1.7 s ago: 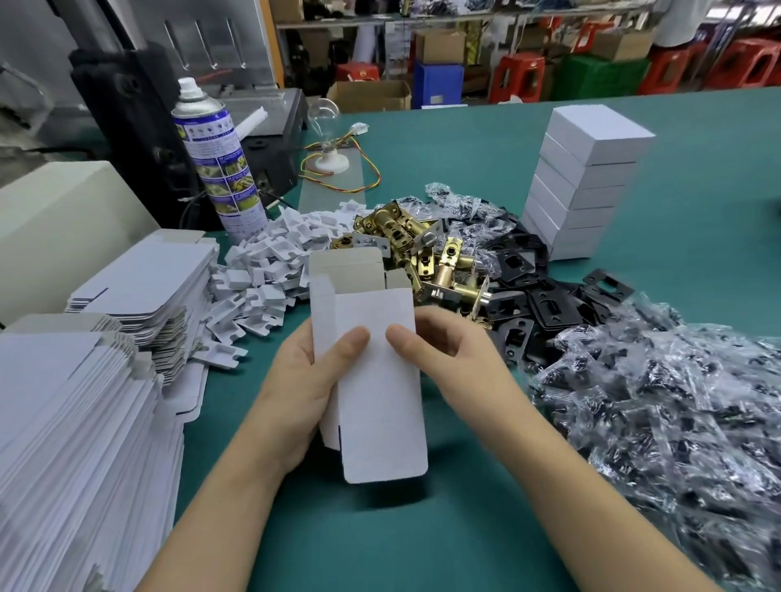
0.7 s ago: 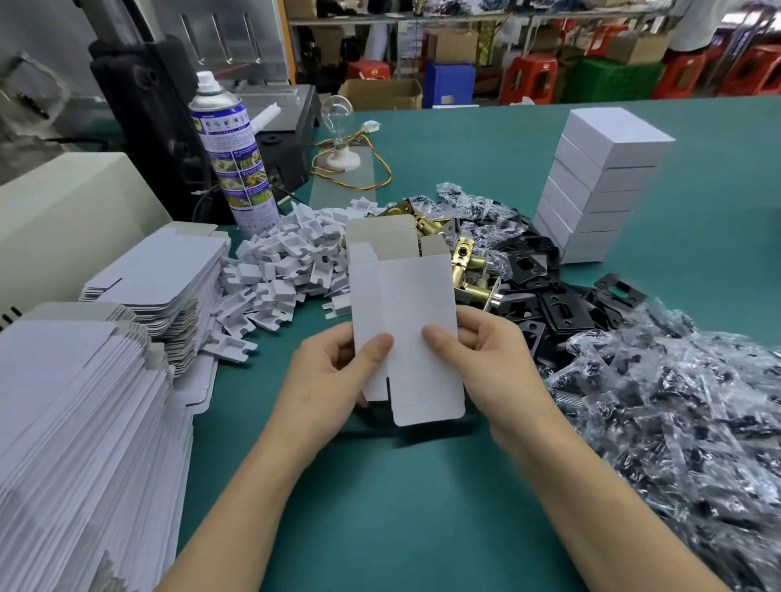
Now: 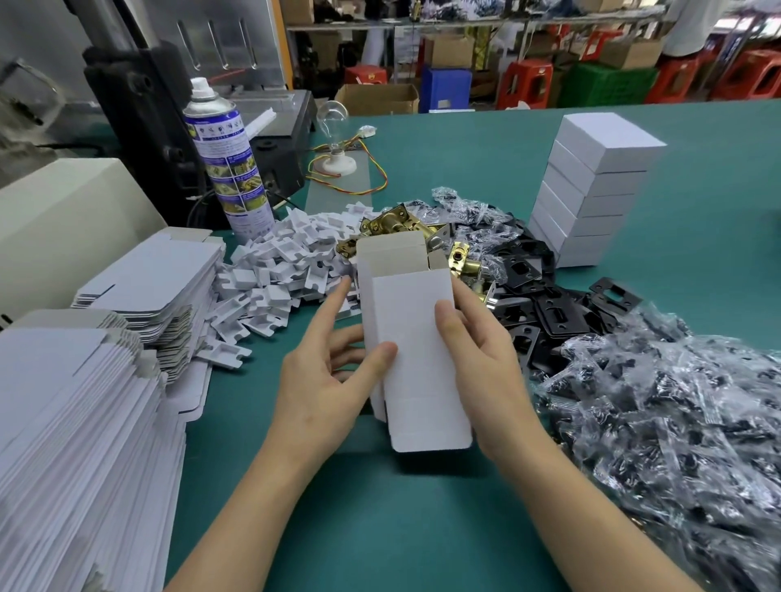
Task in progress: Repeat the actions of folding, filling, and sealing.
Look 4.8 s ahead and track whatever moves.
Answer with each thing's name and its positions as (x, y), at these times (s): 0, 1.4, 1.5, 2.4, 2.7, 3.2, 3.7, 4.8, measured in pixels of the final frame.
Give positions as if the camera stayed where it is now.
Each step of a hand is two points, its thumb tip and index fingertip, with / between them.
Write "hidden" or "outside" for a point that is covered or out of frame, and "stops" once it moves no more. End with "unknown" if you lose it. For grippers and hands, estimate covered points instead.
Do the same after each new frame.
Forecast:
white cardboard box: (416, 342) (420, 387) (410, 397) (390, 415) (383, 409) (385, 416) (388, 414) (393, 423)
left hand: (399, 343)/(345, 273) (381, 347)/(390, 317) (382, 344)/(391, 319) (383, 337)/(397, 331) (373, 332)/(384, 324) (385, 339)/(388, 317) (390, 351)/(389, 305) (402, 359)/(400, 318)
right hand: (436, 302)/(427, 268) (433, 309)/(431, 330) (452, 295)/(430, 334) (423, 346)/(410, 321) (435, 316)/(394, 307) (413, 347)/(393, 326) (421, 336)/(396, 327) (414, 335)/(411, 349)

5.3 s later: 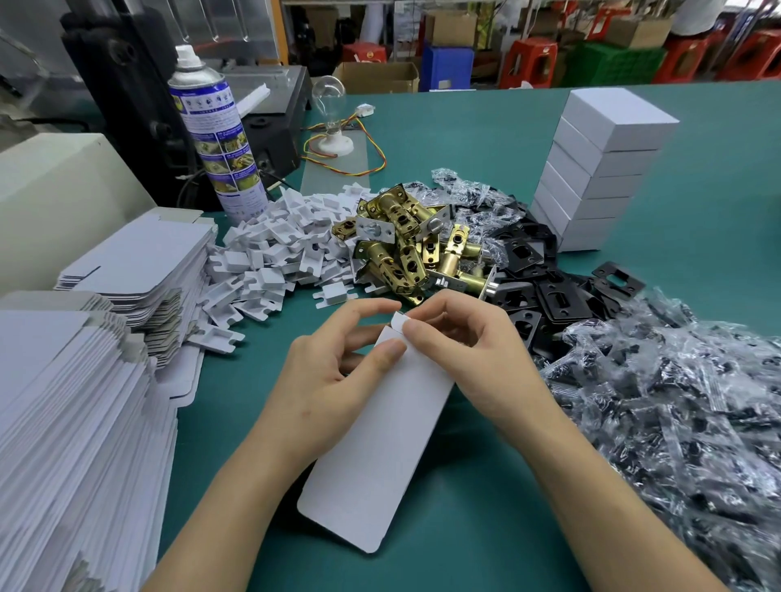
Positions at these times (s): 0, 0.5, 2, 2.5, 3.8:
white cardboard box: (390, 409) (406, 385) (419, 358) (416, 365) (394, 341)
left hand: (397, 342)/(401, 307) (435, 385)/(406, 302) (438, 402)/(418, 301) (432, 412)/(422, 312) (414, 383)/(392, 295)
right hand: (407, 323)/(405, 331) (428, 308)/(428, 317) (443, 298)/(450, 309) (440, 310)/(450, 320) (430, 308)/(408, 289)

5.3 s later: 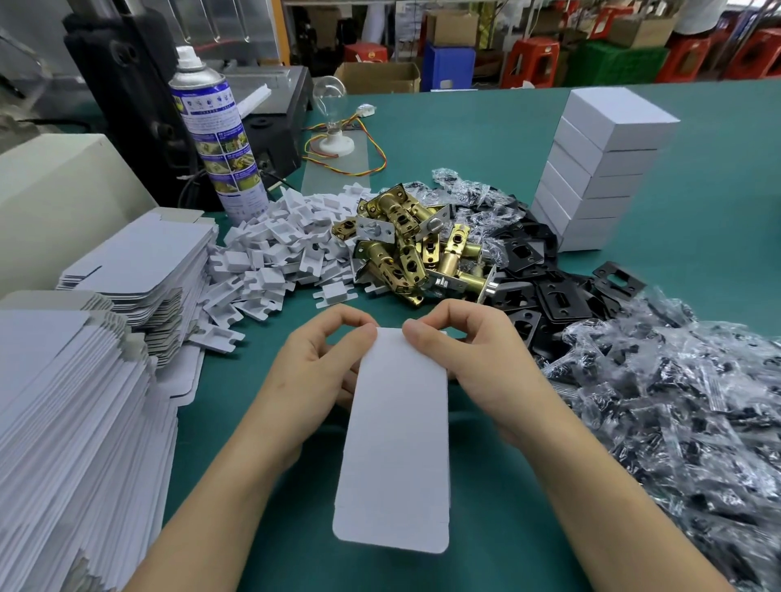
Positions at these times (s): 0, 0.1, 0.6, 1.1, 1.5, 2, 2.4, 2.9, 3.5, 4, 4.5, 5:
white cardboard box: (398, 409) (397, 407) (365, 341) (393, 332) (413, 368) (417, 369) (417, 372) (396, 381) (397, 379) (395, 380) (399, 376) (404, 363)
brass door latch: hidden hidden hidden hidden (475, 342) (475, 342) (468, 345) (461, 348) (455, 351) (455, 344) (450, 355) (400, 236)
black strike plate: hidden hidden hidden hidden hidden (493, 344) (486, 358) (475, 377) (492, 382) stops
left hand: (374, 329)/(376, 336) (378, 326)/(377, 337) (326, 330)/(344, 341) (377, 340)/(379, 321) (406, 398)/(411, 367) (413, 411)/(410, 370) (415, 408)/(412, 366) (385, 409)/(397, 378) (386, 410)/(394, 380) (381, 410)/(392, 381) (384, 408)/(392, 378) (396, 394)/(396, 362)
right hand: (403, 321)/(413, 341) (407, 316)/(407, 336) (387, 353)/(392, 316) (402, 333)/(393, 309) (470, 276)/(460, 278) (451, 304)/(454, 310) (463, 333)/(473, 344) (424, 329)/(441, 341) (468, 342)/(444, 318) (466, 349)/(456, 317) (454, 312)/(445, 302) (466, 191)/(453, 145)

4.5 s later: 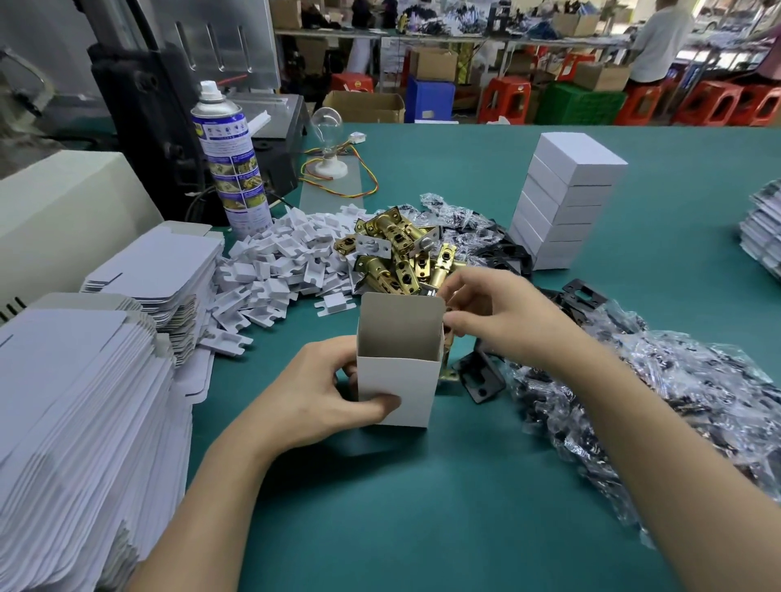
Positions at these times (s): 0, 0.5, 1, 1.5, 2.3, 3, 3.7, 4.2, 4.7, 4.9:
white cardboard box: (399, 372) (403, 362) (397, 364) (387, 362) (406, 365) (404, 362) (409, 388) (409, 381) (404, 375) (404, 374)
brass door latch: (447, 350) (419, 248) (385, 322) (385, 336) (385, 351) (382, 345) (396, 368) (386, 365) (386, 355) (387, 355)
white plastic insert: (334, 304) (334, 304) (334, 304) (334, 304) (334, 304) (334, 304) (334, 304) (318, 289) (422, 292) (416, 310)
black strike plate: (478, 377) (478, 377) hidden hidden (471, 368) (456, 375) stops
left hand: (387, 400)/(393, 375) (397, 388)/(396, 361) (398, 389)/(390, 371) (388, 389)/(382, 380) (399, 400)/(390, 373) (396, 399)/(391, 372) (389, 421)/(387, 394) (394, 414)/(393, 388) (394, 409)/(400, 381) (395, 410)/(403, 378)
right hand: (446, 317)/(439, 308) (463, 216)/(454, 182) (396, 312)/(372, 300) (382, 335)/(365, 328) (465, 381)/(482, 351) (472, 347)/(450, 327) (332, 296)/(320, 289) (317, 287)/(295, 275) (443, 309)/(445, 298) (433, 323)/(424, 308)

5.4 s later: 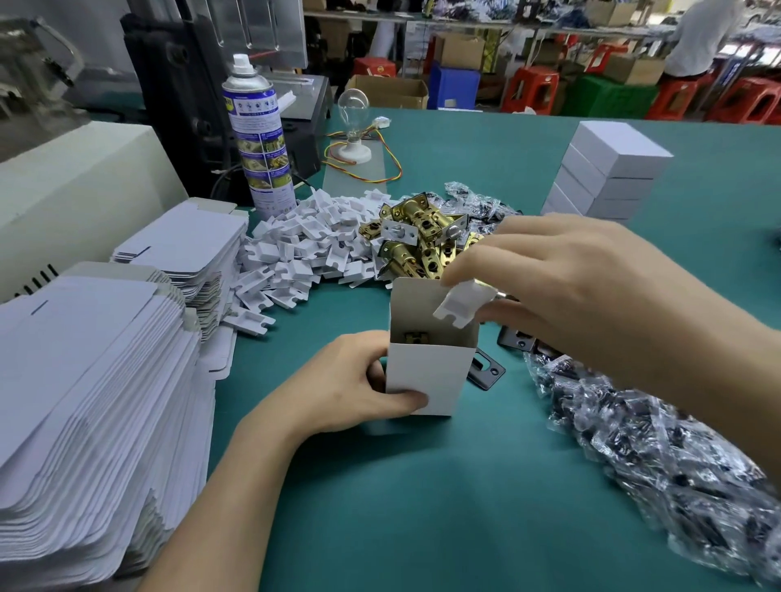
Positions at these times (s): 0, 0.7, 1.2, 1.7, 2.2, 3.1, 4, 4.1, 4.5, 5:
black strike plate: (484, 370) (484, 370) (481, 376) (479, 381) (499, 291) (445, 326) hidden hidden hidden hidden
small clear bag of screws: hidden hidden hidden hidden hidden hidden (544, 376) (544, 376) (528, 366) (444, 311)
left hand: (419, 396)/(424, 367) (419, 395)/(427, 367) (418, 399)/(424, 370) (418, 399)/(421, 372) (434, 399)/(428, 357) (432, 393)/(426, 353) (431, 388)/(433, 363) (434, 388)/(434, 361) stops
right hand: (481, 302)/(463, 284) (479, 293)/(454, 283) (462, 388)/(490, 365) (468, 365)/(478, 372) (513, 288)/(478, 289) (459, 314)/(446, 311) (529, 357)/(533, 346) (522, 361)/(521, 335) (514, 338)/(517, 341) (469, 288)/(468, 287)

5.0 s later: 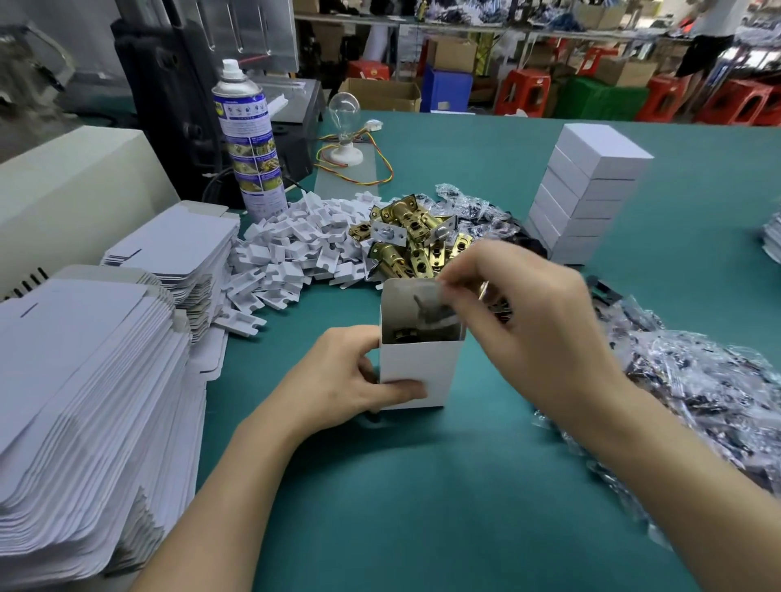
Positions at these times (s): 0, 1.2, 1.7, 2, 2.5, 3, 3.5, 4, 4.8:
white cardboard box: (420, 356) (410, 358) (416, 345) (417, 343) (416, 340) (418, 343) stops
left hand: (425, 388)/(423, 357) (411, 388)/(410, 372) (410, 334)/(372, 296) (409, 322)/(389, 280) (381, 299)/(398, 307) (384, 301)/(377, 250) (385, 311)/(404, 308) (397, 307)/(404, 293) (393, 307)/(407, 300)
right hand: (452, 287)/(451, 286) (415, 354)/(449, 368) (467, 310)/(468, 292) (452, 333)/(456, 298) (442, 291)/(437, 313) (441, 291)/(435, 314) (448, 292)/(432, 295) (440, 301)/(426, 287) (441, 304)/(429, 295)

